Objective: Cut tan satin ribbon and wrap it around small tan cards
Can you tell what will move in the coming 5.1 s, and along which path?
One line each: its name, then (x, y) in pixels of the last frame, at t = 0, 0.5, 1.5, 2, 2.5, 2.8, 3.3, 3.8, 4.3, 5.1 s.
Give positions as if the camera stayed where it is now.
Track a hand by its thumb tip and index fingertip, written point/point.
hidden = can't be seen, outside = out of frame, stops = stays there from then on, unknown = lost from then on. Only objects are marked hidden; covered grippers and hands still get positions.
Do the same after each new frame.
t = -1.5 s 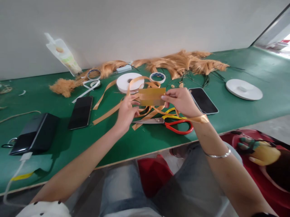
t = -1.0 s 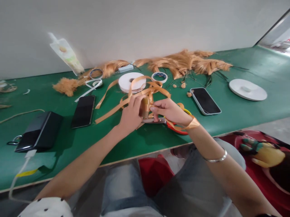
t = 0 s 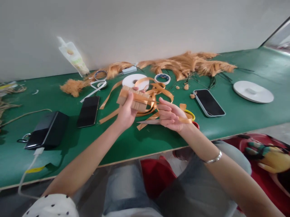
small tan cardboard card: (133, 99) (131, 99) (136, 103) (137, 104) (141, 102) (144, 107) (147, 113) (152, 101) (149, 110) (144, 108)
tan satin ribbon length: (139, 98) (136, 97) (140, 103) (141, 104) (145, 106) (144, 105) (149, 108) (153, 106) (151, 105) (149, 107)
left hand: (132, 89)/(138, 89) (136, 93)/(140, 93) (140, 97)/(144, 95) (141, 96)/(143, 95) (147, 101)/(139, 95) (145, 107)/(149, 96) (145, 110)/(159, 110) (147, 104)/(141, 87) (143, 115)/(150, 99) (146, 115)/(150, 101)
right hand: (159, 99)/(168, 109) (147, 113)/(146, 103) (147, 108)/(152, 113) (148, 107)/(153, 114) (149, 111)/(150, 117) (150, 111)/(149, 115) (158, 107)/(158, 108) (161, 101)/(164, 105) (150, 109)/(153, 111) (153, 109)/(159, 112)

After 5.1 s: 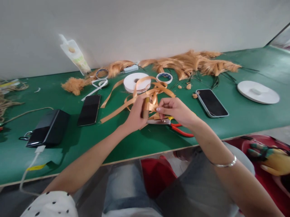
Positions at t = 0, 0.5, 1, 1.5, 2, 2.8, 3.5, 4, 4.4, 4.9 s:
small tan cardboard card: (145, 108) (142, 107) (145, 104) (145, 107) (140, 103) (140, 105) (146, 107) (141, 105) (137, 103) (139, 105)
tan satin ribbon length: (150, 107) (145, 105) (146, 102) (152, 105) (142, 104) (142, 103) (150, 106) (144, 102) (141, 102) (140, 102)
left hand: (148, 114)/(152, 101) (152, 115)/(156, 100) (142, 102)/(131, 88) (149, 108)/(154, 97) (146, 107)/(147, 99) (145, 106)/(149, 92) (148, 108)/(155, 98) unknown
right hand: (154, 108)/(161, 112) (150, 114)/(156, 114) (153, 108)/(158, 111) (151, 110)/(155, 114) (151, 108)/(155, 116) (151, 111)/(155, 116) (151, 110)/(153, 115) (153, 105)/(152, 108) (151, 109)/(152, 111) (147, 109)/(154, 118)

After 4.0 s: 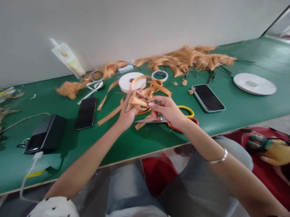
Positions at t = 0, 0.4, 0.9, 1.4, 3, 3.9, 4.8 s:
small tan cardboard card: (137, 104) (132, 102) (133, 105) (134, 104) (132, 82) (128, 91) (141, 100)
tan satin ribbon length: (138, 102) (136, 101) (135, 102) (137, 102) (134, 83) (130, 93) (143, 99)
scissors with red and yellow handles: (168, 120) (168, 120) (168, 120) (168, 120) (168, 118) hidden (172, 126)
right hand: (147, 104)/(147, 107) (145, 108)/(147, 110) (143, 108)/(150, 117) (144, 109)/(150, 116) (179, 119)/(162, 113) unknown

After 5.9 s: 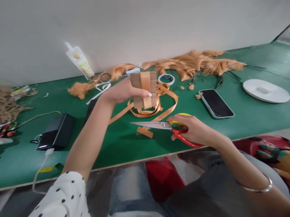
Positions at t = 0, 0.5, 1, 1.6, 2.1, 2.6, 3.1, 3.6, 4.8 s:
small tan cardboard card: (144, 90) (125, 70) (134, 83) (133, 85) (135, 85) (135, 84) (135, 84) (134, 83) (134, 80)
tan satin ribbon length: (146, 89) (124, 69) (133, 83) (132, 86) (134, 86) (133, 85) (133, 85) (133, 84) (132, 80)
scissors with red and yellow handles: (171, 127) (181, 107) (170, 107) (165, 108) (166, 112) (166, 111) (165, 111) (165, 110) (167, 108)
left hand: (145, 89)/(147, 79) (128, 60)/(117, 54) (137, 75)/(135, 70) (137, 77)/(130, 71) (138, 78)/(139, 72) (137, 76)/(136, 71) (138, 78)/(135, 75) (138, 76)/(135, 72) (137, 73)/(133, 68)
right hand: (171, 134)/(165, 123) (180, 115)/(171, 108) (154, 117)/(164, 97) (155, 115)/(160, 101) (154, 118)/(159, 104) (155, 118)/(154, 106) (155, 118)/(154, 106) (155, 118)/(155, 106) (164, 121)/(156, 105)

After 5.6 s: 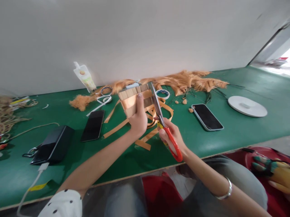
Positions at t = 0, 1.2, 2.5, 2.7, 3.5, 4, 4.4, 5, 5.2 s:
small tan cardboard card: (136, 99) (134, 99) (134, 98) (135, 98) (139, 118) (151, 136) (153, 134) (151, 134) (150, 135)
tan satin ribbon length: (134, 100) (133, 99) (133, 97) (133, 97) (138, 117) (153, 136) (153, 134) (151, 136) (150, 136)
scissors with red and yellow handles: (163, 123) (160, 123) (162, 123) (162, 123) (171, 132) (176, 134) stops
left hand: (138, 95)/(138, 92) (137, 94)/(136, 92) (138, 94)/(135, 91) (138, 94)/(136, 93) (145, 118)/(143, 108) (157, 139)/(162, 131) (155, 136)/(156, 137) (151, 136)/(147, 133) (148, 139)/(151, 136)
right hand: (159, 128)/(153, 121) (153, 131)/(151, 121) (154, 129)/(154, 121) (154, 130)/(153, 122) (177, 133)/(162, 126) (155, 129)/(151, 117) (151, 133)/(148, 135) (158, 136)/(152, 138) (152, 137)/(148, 136)

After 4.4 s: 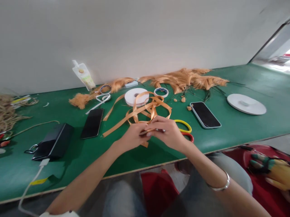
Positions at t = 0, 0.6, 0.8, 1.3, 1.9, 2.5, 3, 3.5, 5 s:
small tan cardboard card: (150, 131) (147, 131) (146, 131) (148, 131) (148, 130) (152, 118) (153, 118) (153, 117) (144, 116)
tan satin ribbon length: (150, 131) (147, 132) (146, 132) (149, 136) (150, 135) (154, 124) (154, 123) (154, 123) (148, 128)
left hand: (152, 134)/(153, 134) (148, 133)/(143, 130) (144, 136)/(148, 133) (143, 126)/(146, 129) (144, 123)/(143, 128) (148, 121)/(145, 124) (148, 122)/(143, 124) (147, 122)/(143, 125) unknown
right hand: (148, 130)/(145, 132) (154, 133)/(148, 134) (148, 134)/(145, 132) (148, 127)/(147, 126) (148, 124)/(150, 125) (161, 112)/(164, 115) (161, 113)/(164, 117) (162, 114)/(165, 119) (154, 119)/(157, 120)

